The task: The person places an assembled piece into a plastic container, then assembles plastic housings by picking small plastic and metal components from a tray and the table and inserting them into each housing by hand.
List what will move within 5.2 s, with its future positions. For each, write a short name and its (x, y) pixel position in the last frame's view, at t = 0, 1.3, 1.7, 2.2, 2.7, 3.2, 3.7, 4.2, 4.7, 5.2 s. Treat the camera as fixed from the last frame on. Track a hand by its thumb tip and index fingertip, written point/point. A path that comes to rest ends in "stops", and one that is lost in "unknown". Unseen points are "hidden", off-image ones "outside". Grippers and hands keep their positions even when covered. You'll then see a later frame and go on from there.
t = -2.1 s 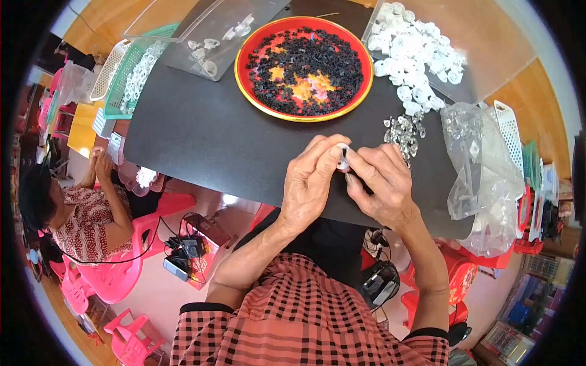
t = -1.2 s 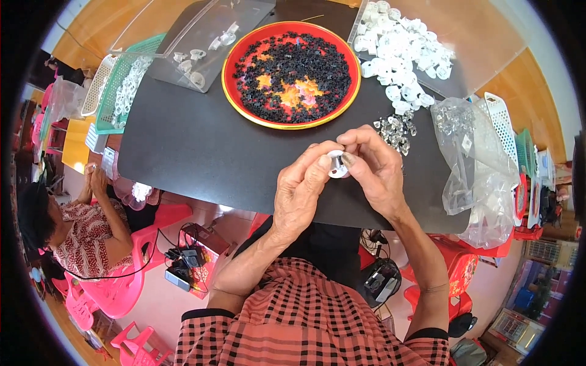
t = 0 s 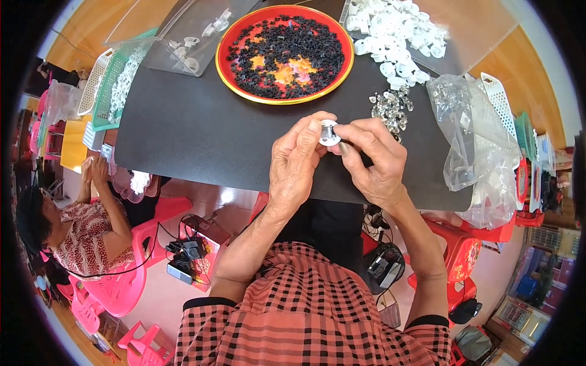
white round plastic housing with inserts: (330, 133) (335, 136) (336, 138) (336, 137) (333, 134) (333, 134) (331, 135) (157, 5) hidden hidden
left hand: (310, 121)/(334, 117) (317, 127)/(328, 115) (320, 128)/(333, 120) (323, 125)/(336, 118) (320, 123)/(337, 119) (320, 121)/(340, 118) (316, 120)/(336, 120) outside (187, 2)/outside (326, 135)/(334, 126)
right hand: (341, 143)/(341, 130) (344, 147)/(346, 126) (338, 149)/(343, 126) (336, 147)/(340, 131) (342, 142)/(345, 131) (348, 141)/(348, 126) (358, 141)/(356, 128) (343, 143)/(341, 134) (402, 102)/(402, 90) (405, 93)/(403, 87)

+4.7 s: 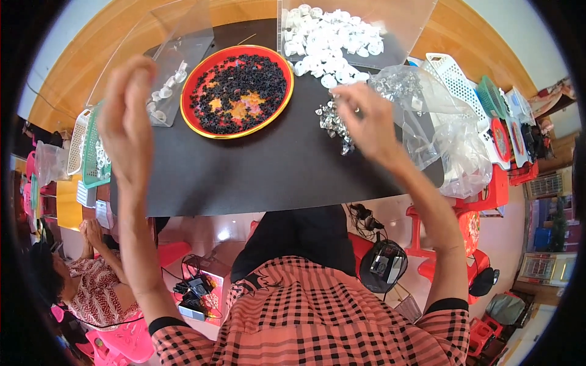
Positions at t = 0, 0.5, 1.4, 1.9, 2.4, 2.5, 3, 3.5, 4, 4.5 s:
white round plastic housing: (332, 92) (334, 92) (286, 148) (297, 154) (296, 152) (294, 151) (297, 154) stops
left hand: (139, 75)/(148, 68) (274, 155)/(280, 146) (272, 141)/(291, 134) (281, 144)/(293, 132) (286, 152)/(293, 148) (285, 152)/(290, 146) (283, 148)/(291, 142) (276, 148)/(297, 145) (280, 151)/(291, 144) (286, 146)/(294, 145)
right hand: (340, 106)/(337, 96) (346, 96)/(342, 91) (305, 151)/(302, 138) (300, 158)/(296, 139) (300, 161)/(299, 141) (300, 163)/(299, 141) (300, 168)/(298, 140) (300, 164)/(302, 145) (301, 163)/(298, 136) (301, 164)/(293, 142)

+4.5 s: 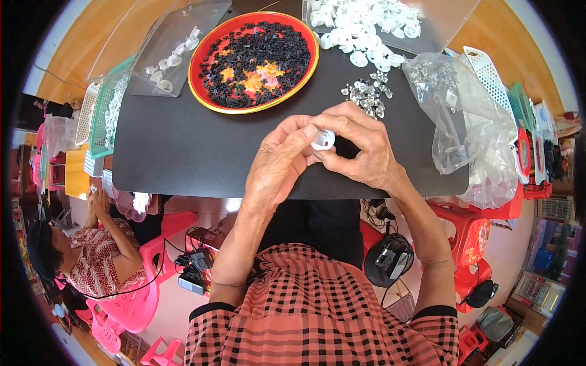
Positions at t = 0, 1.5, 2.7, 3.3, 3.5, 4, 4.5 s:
white round plastic housing: (322, 139) (319, 143) (308, 135) (312, 135) (310, 135) hidden hidden
left hand: (308, 126)/(318, 126) (300, 133)/(313, 124) (289, 134)/(302, 121) (294, 132)/(308, 123) (293, 132)/(308, 123) unknown
right hand: (322, 148)/(317, 123) (328, 153)/(317, 130) (392, 94)/(391, 89) (354, 111)/(354, 106) (361, 104)/(362, 101) (348, 118)/(345, 110) (347, 120)/(346, 116)

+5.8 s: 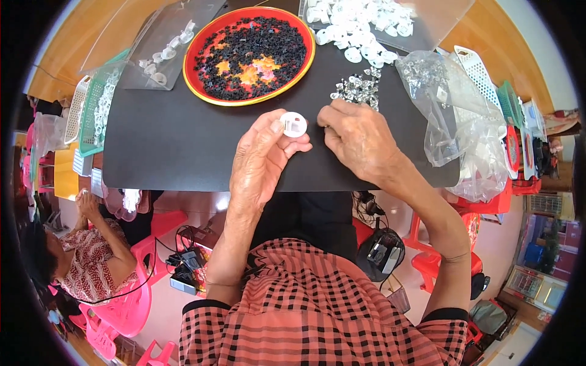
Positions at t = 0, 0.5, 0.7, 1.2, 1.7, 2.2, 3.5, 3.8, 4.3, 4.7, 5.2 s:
white round plastic housing: (293, 124) (300, 128) (300, 128) (302, 133) (301, 131) (300, 133) (309, 131) (308, 130) (305, 129) (299, 123) (300, 122)
small metal clip: (313, 128) (306, 132) (299, 132) (301, 132) hidden hidden (310, 127) (309, 127) (308, 122) stops
left hand: (273, 123)/(286, 111) (282, 124)/(297, 116) (283, 122)/(298, 116) (285, 125)/(301, 117) (287, 127)/(303, 118) (287, 127)/(301, 118) (296, 130)/(311, 120) (296, 131)/(308, 120) (302, 135)/(307, 120) (299, 133)/(299, 119) (299, 131)/(304, 116)
right hand: (330, 127)/(330, 122) (315, 135)/(313, 124) (312, 137)/(310, 129) (313, 134)/(306, 124) (313, 141)/(311, 133) (309, 140)/(315, 135) (314, 126)/(317, 133) (314, 126)/(317, 135) (306, 116)/(310, 129) (305, 118)/(306, 131) (310, 113)/(311, 121)

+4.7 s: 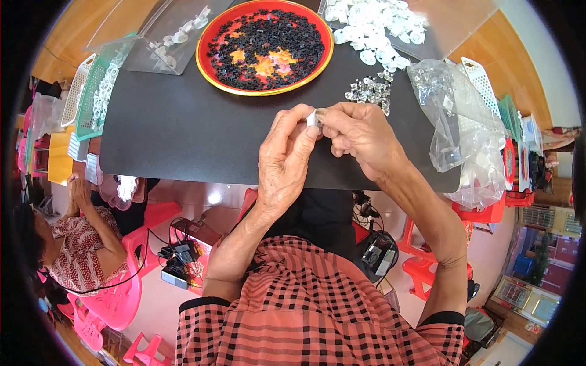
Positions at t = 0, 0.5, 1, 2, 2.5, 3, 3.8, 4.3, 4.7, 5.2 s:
white round plastic housing: (313, 119) (314, 118) (315, 132) (319, 126) (319, 125) (318, 125) (320, 127) stops
small metal clip: (319, 116) (320, 117) (315, 129) (319, 128) (321, 127) (320, 127) (318, 126) (316, 128) stops
left hand: (312, 129)/(313, 114) (314, 127)/(319, 112) (296, 119)/(318, 114) (305, 123)/(322, 115) stops
right hand: (321, 114)/(319, 127) (326, 110)/(325, 117) (331, 134)/(319, 120) (328, 132)/(327, 125) (332, 132)/(328, 119) (322, 144)/(329, 133) (341, 124)/(332, 118) (329, 149)/(324, 136) (330, 148)/(326, 135) (334, 116)/(329, 117)

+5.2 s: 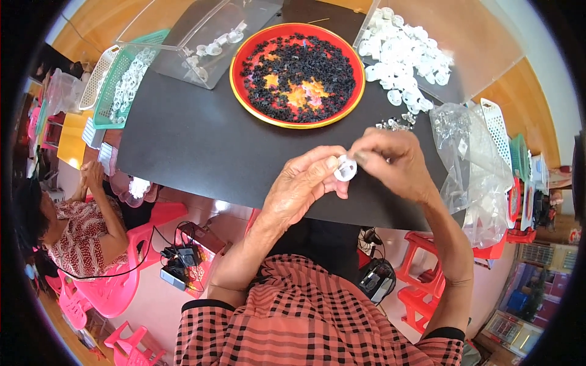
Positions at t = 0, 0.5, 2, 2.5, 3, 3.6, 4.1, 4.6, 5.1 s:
small black plastic piece: hidden hidden hidden hidden hidden hidden hidden (325, 95) (348, 140)
left hand: (330, 159)/(346, 152) (335, 164)/(352, 158) (339, 169)/(356, 167) (339, 168)/(356, 166) (339, 169)/(356, 166) (343, 167)/(358, 170) (339, 167)/(356, 164) (334, 163)/(351, 159) (325, 153)/(344, 150)
right hand: (359, 158)/(354, 157) (318, 101)/(313, 93) (317, 100)/(312, 93) (318, 97)/(320, 93) (317, 95)/(316, 90) (316, 98)/(320, 94) (315, 98)/(320, 94) (330, 96)/(326, 90) (353, 137)/(350, 130)

